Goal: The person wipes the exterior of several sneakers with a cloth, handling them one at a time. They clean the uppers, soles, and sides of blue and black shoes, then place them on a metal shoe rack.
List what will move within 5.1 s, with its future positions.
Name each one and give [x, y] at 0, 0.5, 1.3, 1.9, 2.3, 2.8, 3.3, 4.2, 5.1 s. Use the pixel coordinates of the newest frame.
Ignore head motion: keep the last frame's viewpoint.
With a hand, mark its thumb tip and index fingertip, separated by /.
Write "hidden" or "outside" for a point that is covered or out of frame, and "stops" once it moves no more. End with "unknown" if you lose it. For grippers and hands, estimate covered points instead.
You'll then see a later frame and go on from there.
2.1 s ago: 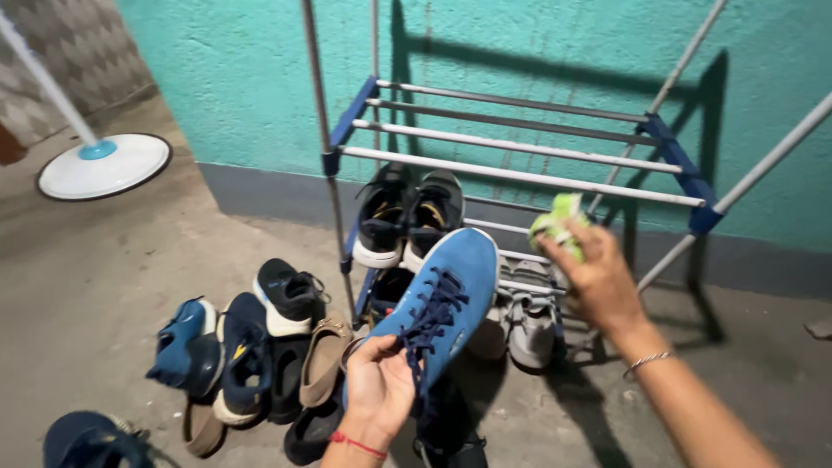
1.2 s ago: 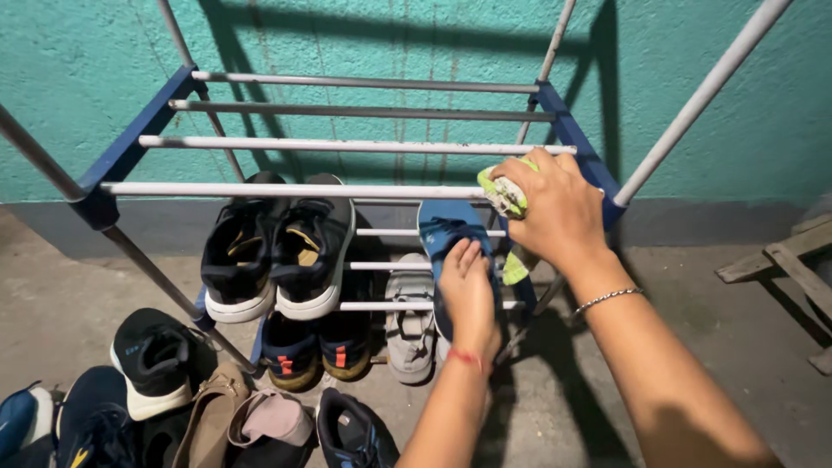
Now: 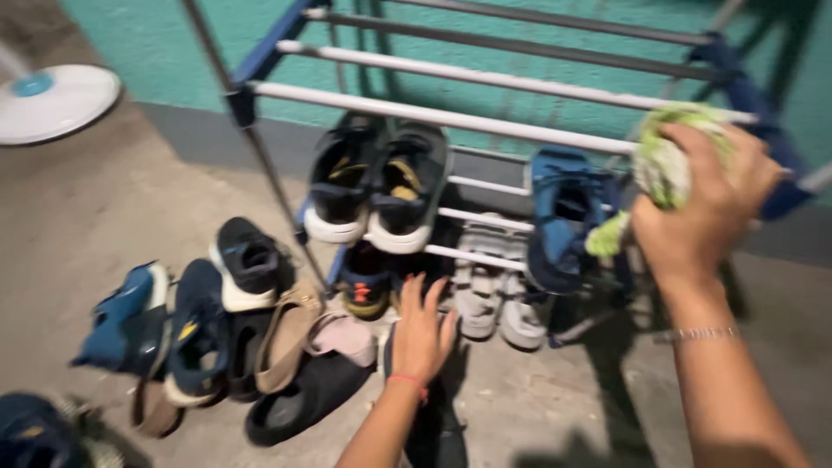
blue sneaker with navy laces: [127, 321] [127, 321] [115, 288] [214, 283] [228, 278] [138, 308] [55, 334] [136, 355] [138, 350]
green and white cloth: [670, 162] [355, 331] [355, 358] [355, 357] [358, 352] [347, 348] [287, 238] outside [51, 322]
left hand: [453, 314]/[439, 278] [221, 353]/[204, 336] [152, 343]/[142, 316] [204, 282]/[183, 309] [183, 280]/[194, 281] [135, 298]/[154, 284] [67, 361]/[130, 353] [206, 381]/[202, 404] [207, 366]/[226, 352]
right hand: [661, 193]/[666, 146] [358, 355]/[342, 321] [372, 373]/[344, 347] [376, 376]/[345, 349] [375, 373]/[345, 344] [356, 369]/[336, 339] [287, 264]/[289, 195] [83, 234]/outside [59, 368]/[58, 312]

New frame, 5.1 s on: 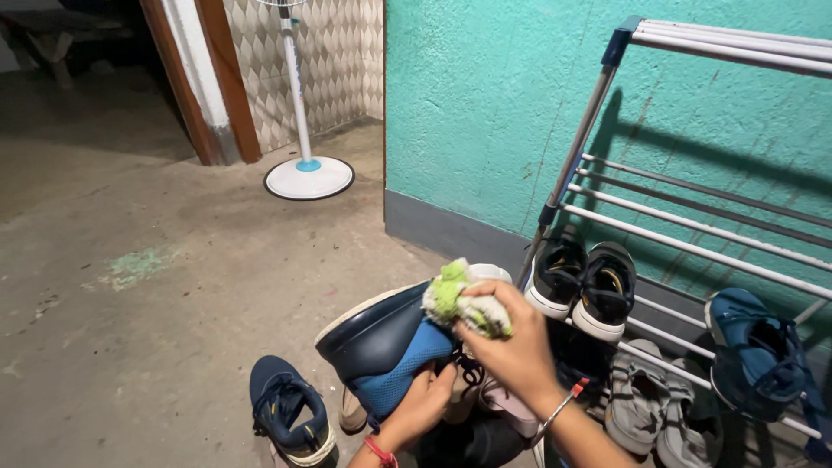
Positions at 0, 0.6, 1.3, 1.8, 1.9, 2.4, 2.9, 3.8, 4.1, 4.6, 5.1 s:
blue sneaker with navy laces: [403, 344] [404, 350] [415, 339] [419, 336] [421, 336] [430, 331] [430, 321] [429, 311] [424, 308] [424, 301] [432, 299]
green and white cloth: [464, 302] [464, 295] [493, 280] [506, 276] [506, 274] [537, 260] [533, 260] [485, 273] [468, 272] [486, 265] [518, 238]
left hand: [451, 369]/[453, 366] [451, 375]/[451, 360] [448, 373]/[450, 370] [450, 359]/[460, 346] [450, 357]/[462, 345] [443, 344]/[460, 330] [428, 338]/[442, 348] [411, 316]/[441, 317] [408, 315]/[437, 307] [451, 346]/[447, 303] [448, 345]/[445, 296]
right hand: [461, 327]/[468, 298] [490, 341]/[442, 298] [503, 325]/[470, 278] [513, 328]/[476, 278] [514, 327]/[485, 271] [538, 318]/[511, 257] [537, 314]/[507, 262] [489, 301]/[454, 276] [493, 329]/[447, 290] [503, 324]/[464, 274] [523, 281]/[511, 223]

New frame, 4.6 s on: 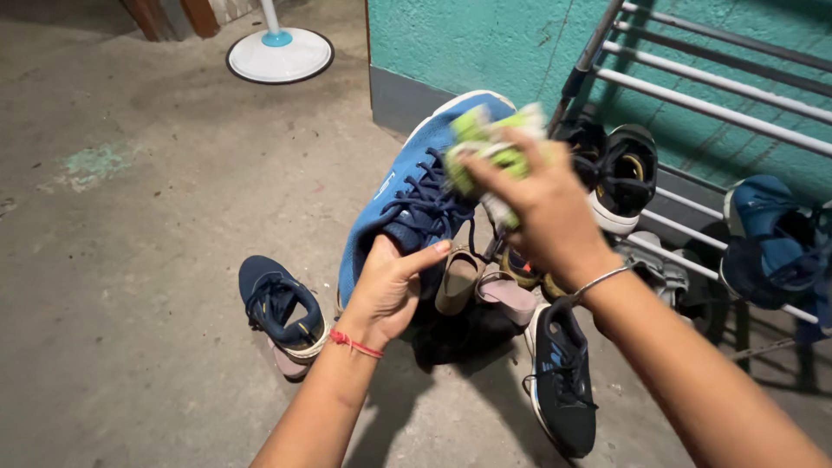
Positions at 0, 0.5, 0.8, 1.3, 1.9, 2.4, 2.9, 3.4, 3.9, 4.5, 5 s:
blue sneaker with navy laces: [416, 198] [426, 195] [409, 197] [410, 203] [396, 198] [400, 179] [395, 175] [418, 205] [404, 184] [378, 177] [413, 178]
green and white cloth: [491, 152] [529, 118] [480, 177] [475, 188] [435, 191] [436, 196] [421, 218] [462, 165] [436, 167] [409, 213] [461, 69]
left hand: [449, 248]/[443, 200] [446, 247]/[441, 192] [427, 242]/[421, 195] [429, 249]/[427, 218] [423, 249]/[420, 223] [413, 243]/[393, 190] [415, 258]/[388, 191] [423, 241]/[425, 213] [411, 223]/[419, 215] [361, 204]/[407, 186] [421, 230]/[432, 207]
right hand: [509, 221]/[464, 164] [532, 173]/[522, 99] [492, 202]/[474, 158] [484, 214]/[471, 189] [473, 236]/[412, 192] [455, 237]/[428, 175] [440, 278]/[401, 212] [480, 216]/[445, 154] [458, 215]/[419, 149] [434, 273]/[388, 218] [481, 132]/[445, 54]

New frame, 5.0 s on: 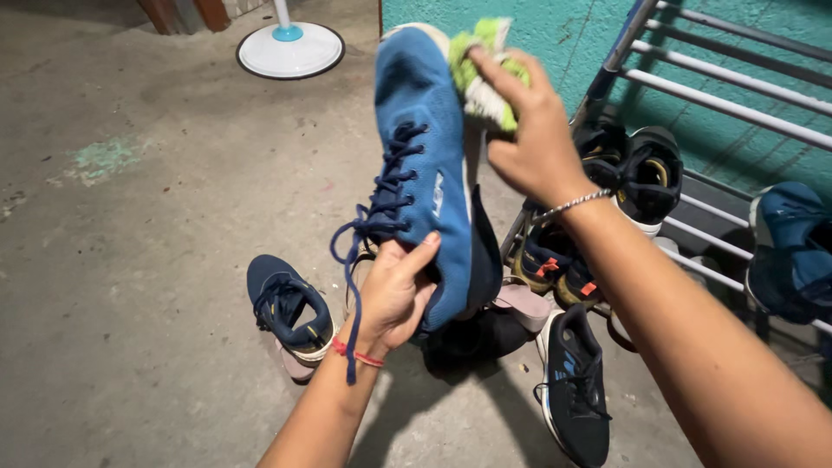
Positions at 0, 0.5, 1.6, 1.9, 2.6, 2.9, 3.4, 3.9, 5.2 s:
blue sneaker with navy laces: [429, 182] [416, 174] [383, 187] [374, 182] [342, 187] [344, 190] [376, 215] [350, 204] [399, 220]
green and white cloth: [484, 72] [479, 130] [441, 154] [456, 240] [439, 258] [429, 192] [430, 249] [431, 167] [459, 209]
left hand: [435, 236]/[447, 212] [417, 225]/[427, 200] [413, 227]/[401, 194] [396, 222]/[381, 190] [382, 246]/[362, 202] [396, 244]/[377, 193] [395, 216]/[416, 211] [449, 274]/[440, 255] [380, 208]/[411, 191]
right hand: [501, 136]/[469, 55] [499, 186]/[472, 119] [463, 211]/[424, 152] [471, 290]/[433, 240] [452, 308]/[413, 255] [453, 252]/[411, 191] [435, 310]/[408, 263] [454, 228]/[408, 177] [467, 277]/[443, 212]

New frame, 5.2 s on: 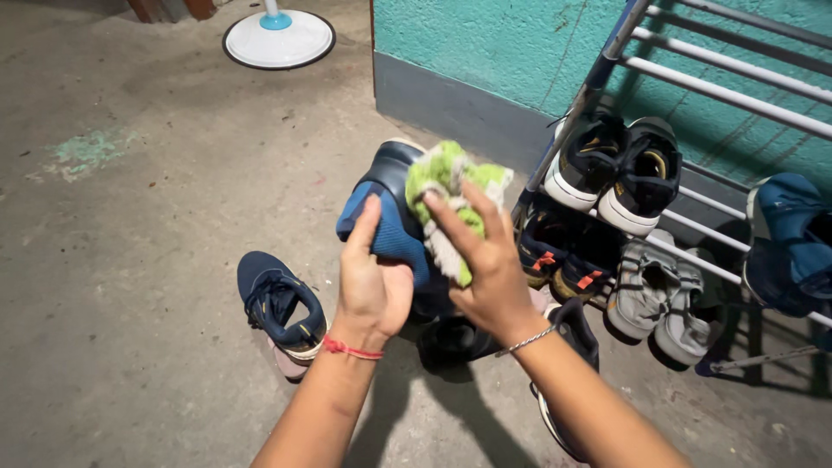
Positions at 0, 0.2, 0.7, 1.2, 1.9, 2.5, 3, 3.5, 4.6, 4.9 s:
blue sneaker with navy laces: [390, 214] [407, 224] [407, 203] [396, 203] [478, 247] [444, 198] [445, 207] [448, 205] [667, 266] [732, 244]
green and white cloth: [452, 202] [481, 234] [490, 225] [487, 233] [579, 195] [598, 166] [523, 162] [537, 154] [817, 253] [816, 266]
left hand: [370, 202]/[403, 184] [362, 202]/[409, 191] [345, 195]/[403, 175] [338, 194]/[402, 172] [433, 267]/[457, 241] [441, 278]/[437, 212] [459, 282]/[442, 242] [462, 283]/[458, 245] [638, 329]/[631, 282] [736, 302]/[704, 246]
right hand: [461, 271]/[435, 205] [480, 281]/[454, 225] [478, 273]/[465, 216] [476, 282]/[471, 221] [554, 211]/[544, 186] [577, 210]/[617, 146] [521, 221]/[504, 155] [533, 211]/[507, 152] [794, 307]/[779, 239] [791, 304]/[785, 245]

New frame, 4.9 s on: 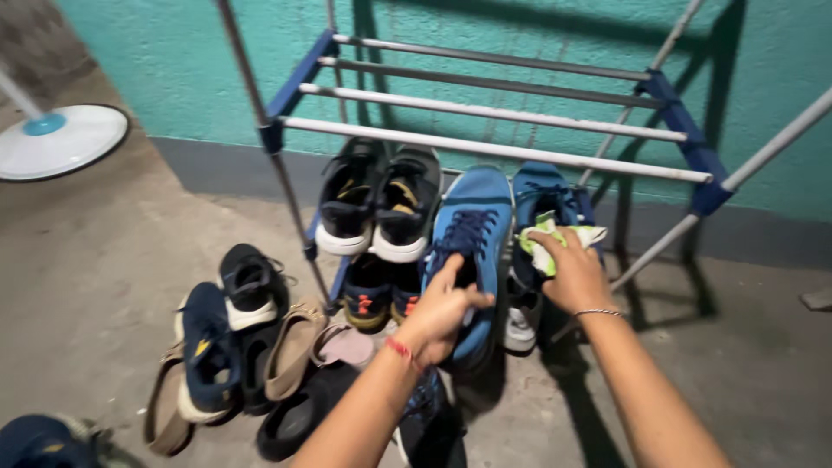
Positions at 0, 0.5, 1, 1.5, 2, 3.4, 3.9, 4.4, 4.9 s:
blue sneaker with navy laces: [465, 254] [482, 218] [485, 213] [481, 208] [470, 221] stops
green and white cloth: [556, 244] [553, 247] [555, 244] [553, 240] [495, 280] [426, 346] [362, 345] [192, 314] [167, 270]
black sneaker with light blue logo: [429, 423] [429, 423] [429, 423] [429, 423] [429, 423] [458, 369] [427, 346] [176, 302] [51, 340]
left hand: [490, 302]/[469, 254] [510, 287]/[491, 253] [490, 283]/[487, 244] [486, 273]/[480, 232] [429, 300]/[419, 268] [448, 388]/[451, 377] [393, 373]/[406, 365] [152, 329]/[190, 306] [7, 382]/[75, 336]
right hand: [553, 281]/[531, 234] [526, 271]/[534, 235] [534, 265]/[546, 231] [530, 264]/[544, 228] [481, 299]/[473, 274] [430, 360]/[421, 331] [375, 370]/[346, 334] [220, 385]/[155, 323] [150, 309]/[150, 237]

